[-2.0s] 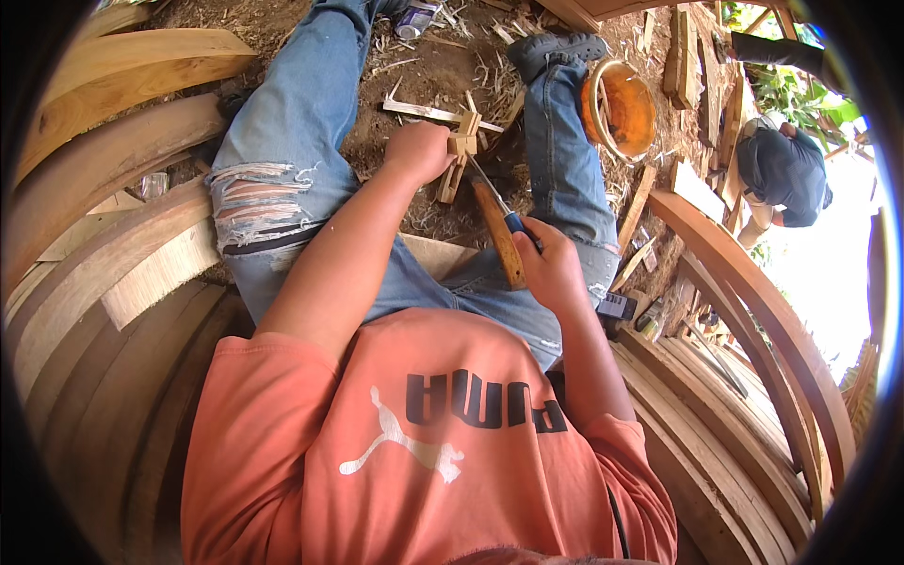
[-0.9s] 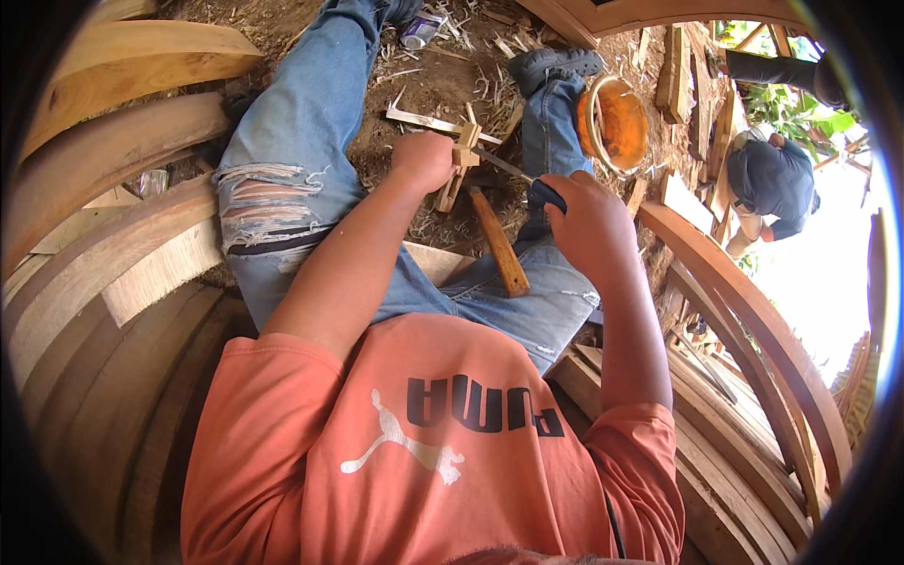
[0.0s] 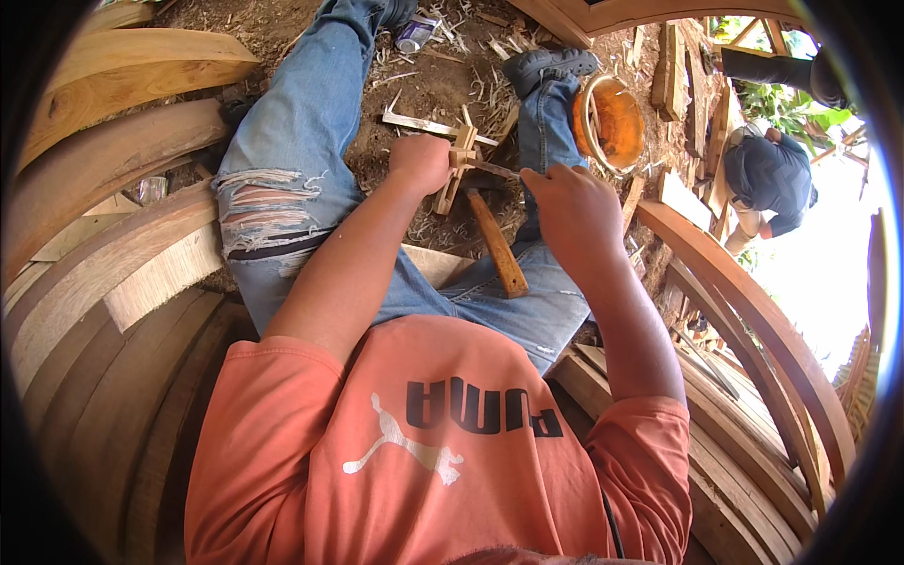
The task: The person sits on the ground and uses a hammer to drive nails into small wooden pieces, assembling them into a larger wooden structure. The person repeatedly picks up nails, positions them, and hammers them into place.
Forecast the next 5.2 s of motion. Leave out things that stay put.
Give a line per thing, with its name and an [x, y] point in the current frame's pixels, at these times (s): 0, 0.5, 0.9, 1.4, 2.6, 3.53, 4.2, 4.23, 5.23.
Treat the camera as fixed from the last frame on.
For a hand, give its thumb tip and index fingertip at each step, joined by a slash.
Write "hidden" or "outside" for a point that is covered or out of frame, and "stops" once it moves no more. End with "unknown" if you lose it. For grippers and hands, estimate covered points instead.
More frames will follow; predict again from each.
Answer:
blue-handled chisel: [514, 175] [476, 144] [475, 132] [474, 119] [467, 113] [460, 105] [458, 95] [456, 95] [481, 114]
wooden-handled hatchet: [490, 229] [490, 229] [490, 229] [490, 229] [485, 195] stops
left hand: [449, 170]/[438, 164] [465, 157]/[474, 133] [465, 148]/[463, 141] [477, 141]/[472, 133] [471, 136]/[465, 127] [470, 129]/[464, 122] [468, 122]/[463, 114] [467, 122]/[462, 115] [481, 133]/[474, 125]
right hand: [550, 197]/[530, 176] [514, 180]/[513, 177] [489, 162]/[486, 155] [531, 149]/[539, 152] [487, 264]/[508, 231] [486, 279]/[508, 245] stops

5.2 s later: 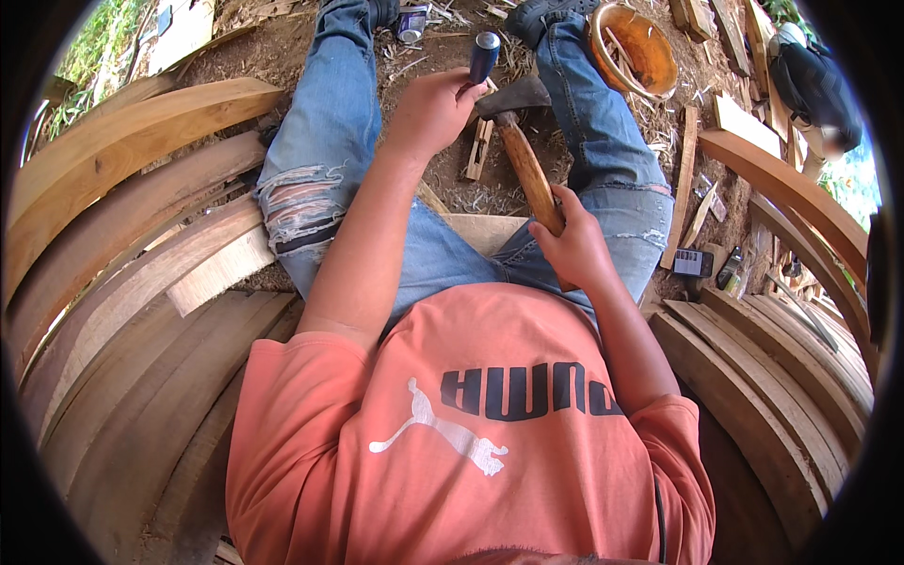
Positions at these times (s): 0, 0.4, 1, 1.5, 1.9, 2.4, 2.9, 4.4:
blue-handled chisel: [479, 71] [479, 68] [487, 76] [500, 74] [502, 76] [501, 68] [462, 48] [489, 56]
wooden-handled hatchet: [521, 154] [522, 156] [581, 99] [597, 103] [600, 96] [650, 88] [634, 133] [612, 85]
left hand: [485, 88]/[478, 83] [483, 85]/[477, 83] [486, 92]/[484, 84] [495, 88]/[490, 87] [494, 85]/[492, 85] [492, 83]/[489, 83] [480, 58]/[462, 64] [495, 63]/[478, 74]
right hand: [536, 226]/[555, 188] [535, 225]/[554, 188] [580, 183]/[601, 150] [631, 186]/[648, 178] [641, 186]/[661, 179] [663, 199]/[682, 188] [633, 203]/[643, 214] [630, 163]/[650, 157]

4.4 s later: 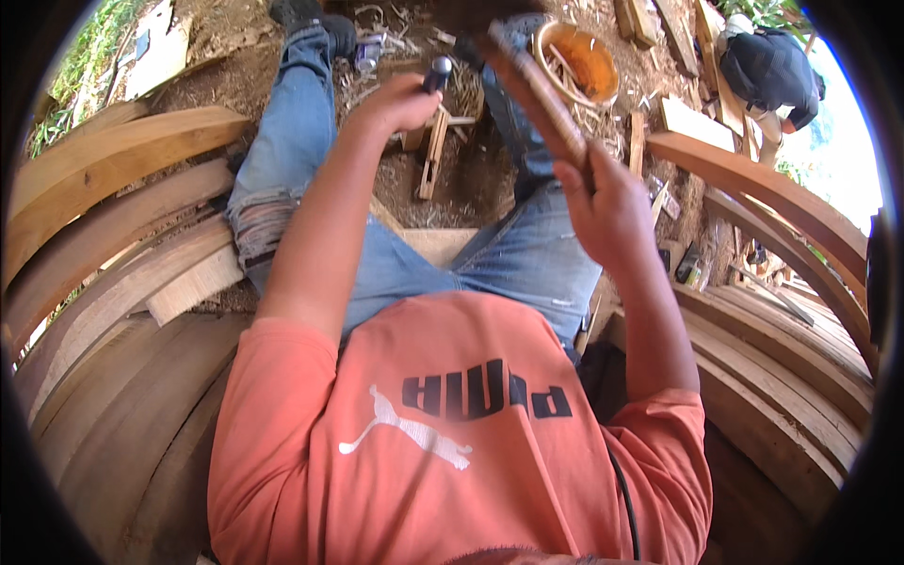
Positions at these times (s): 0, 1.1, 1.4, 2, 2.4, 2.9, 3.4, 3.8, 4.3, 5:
blue-handled chisel: [434, 81] [427, 88] [406, 85] [407, 102] [415, 101] [427, 85] [428, 94] [428, 98] [373, 96] [318, 80]
wooden-handled hatchet: [534, 93] [545, 133] [457, 165] [511, 99] [485, 122] [515, 59] [500, 110] [509, 109] [440, 148] [452, 144]
left hand: [439, 86]/[425, 98] [446, 102]/[426, 111] [425, 93]/[413, 108] [421, 108]/[426, 108] [427, 106]/[428, 110] [432, 101]/[437, 104] [433, 106]/[439, 110] [432, 107]/[433, 108] [403, 95]/[391, 101] [363, 59]/[350, 77]
right hand: [557, 161]/[577, 155] [546, 193]/[544, 206] [478, 211]/[487, 223] [525, 165]/[533, 181] [527, 185]/[557, 183] [540, 162]/[567, 157] [535, 181]/[562, 177] [533, 178]/[550, 178] [465, 197]/[482, 198] [471, 194]/[485, 195]

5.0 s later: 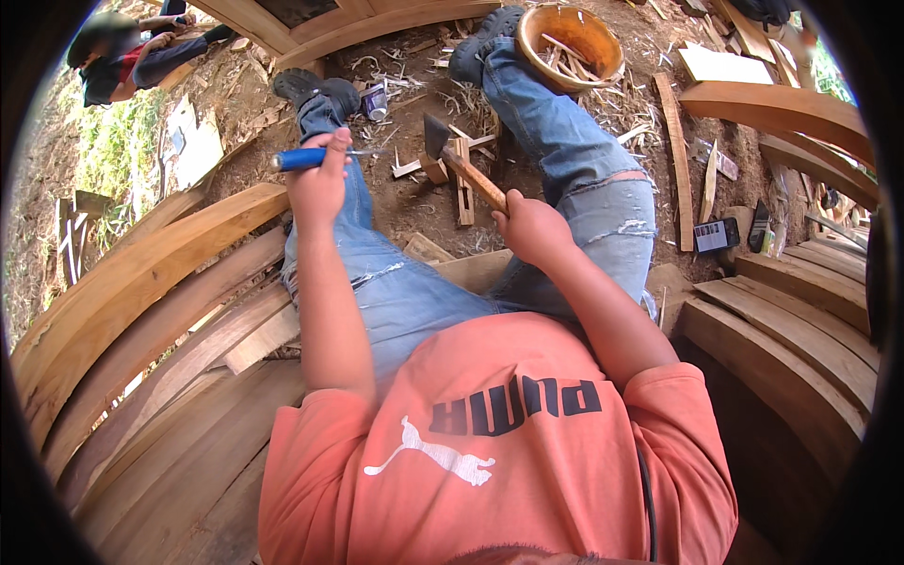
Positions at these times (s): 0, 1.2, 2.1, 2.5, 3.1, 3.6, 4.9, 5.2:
blue-handled chisel: [316, 157] [388, 147] [389, 146] [390, 146] [389, 144] [392, 141] [409, 138] [409, 137]
left hand: [344, 127]/[345, 143] [409, 145]/[399, 145] [409, 144]/[398, 144] [409, 144]/[398, 143] [409, 143]/[397, 143] [411, 141]/[400, 142] [429, 138]/[416, 142] [427, 137]/[414, 140]

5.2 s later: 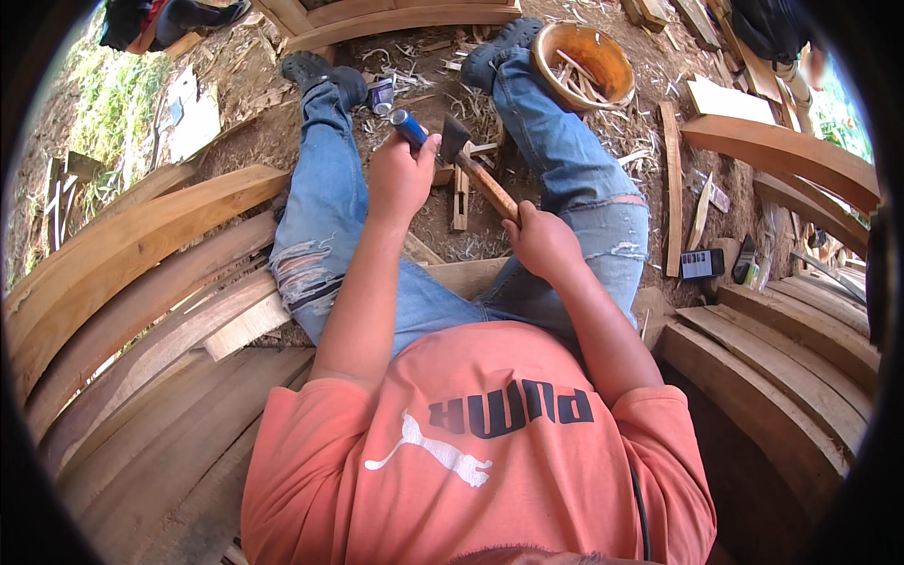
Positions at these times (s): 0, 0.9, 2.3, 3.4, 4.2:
blue-handled chisel: [417, 136] [419, 135] [426, 138] [420, 132] [458, 135]
wooden-handled hatchet: [480, 177] [480, 176] [480, 123] [487, 120] [570, 154]
left hand: [436, 138]/[421, 139] [437, 140]/[424, 140] [443, 142]/[427, 146] [439, 145]/[424, 141] [462, 148]/[447, 136]
right hand: [509, 222]/[525, 223] [508, 222]/[525, 223] [544, 190]/[570, 179] [533, 202]/[568, 192] [580, 226]/[599, 209]

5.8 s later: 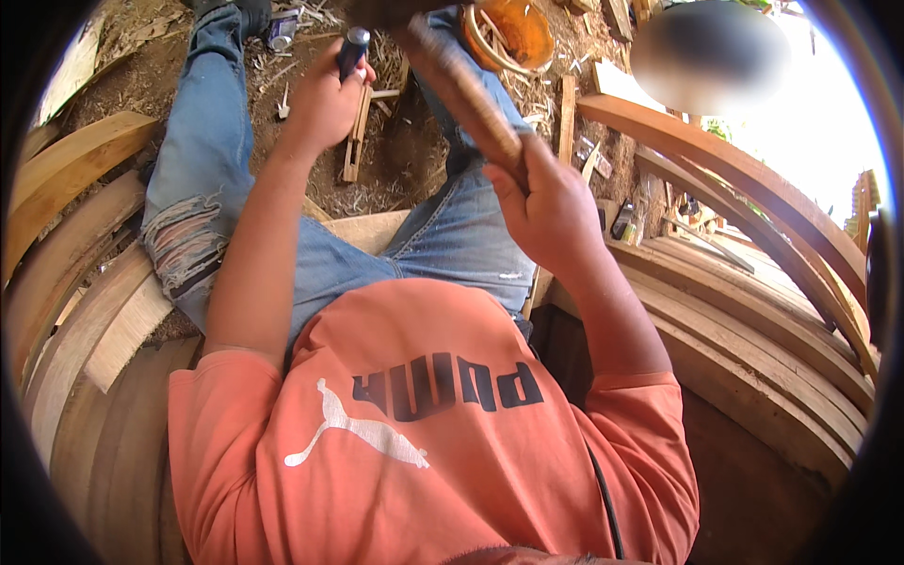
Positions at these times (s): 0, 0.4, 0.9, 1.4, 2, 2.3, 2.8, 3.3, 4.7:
blue-handled chisel: [349, 59] [359, 65] [377, 63] [388, 69] [333, 52] [304, 64] [323, 64] [267, 72] [288, 83]
wooden-handled hatchet: [459, 88] [469, 81] [491, 88] [535, 51] [456, 69] [363, 121] [366, 132] [361, 133] [372, 127]
left hand: [358, 69]/[359, 65] [359, 69]/[361, 69] [367, 72]/[371, 73] [379, 72]/[380, 67] [347, 65]/[350, 64] [321, 74]/[314, 64] [339, 72]/[325, 63] [288, 39]/[285, 53] [306, 60]/[303, 75]
right hand: [490, 170]/[513, 153] [503, 165]/[521, 151] [507, 165]/[529, 158] [536, 148]/[549, 143] [465, 135]/[467, 144] [387, 168]/[408, 170] [391, 177]/[412, 175] [388, 178]/[407, 177] [397, 176]/[413, 178]

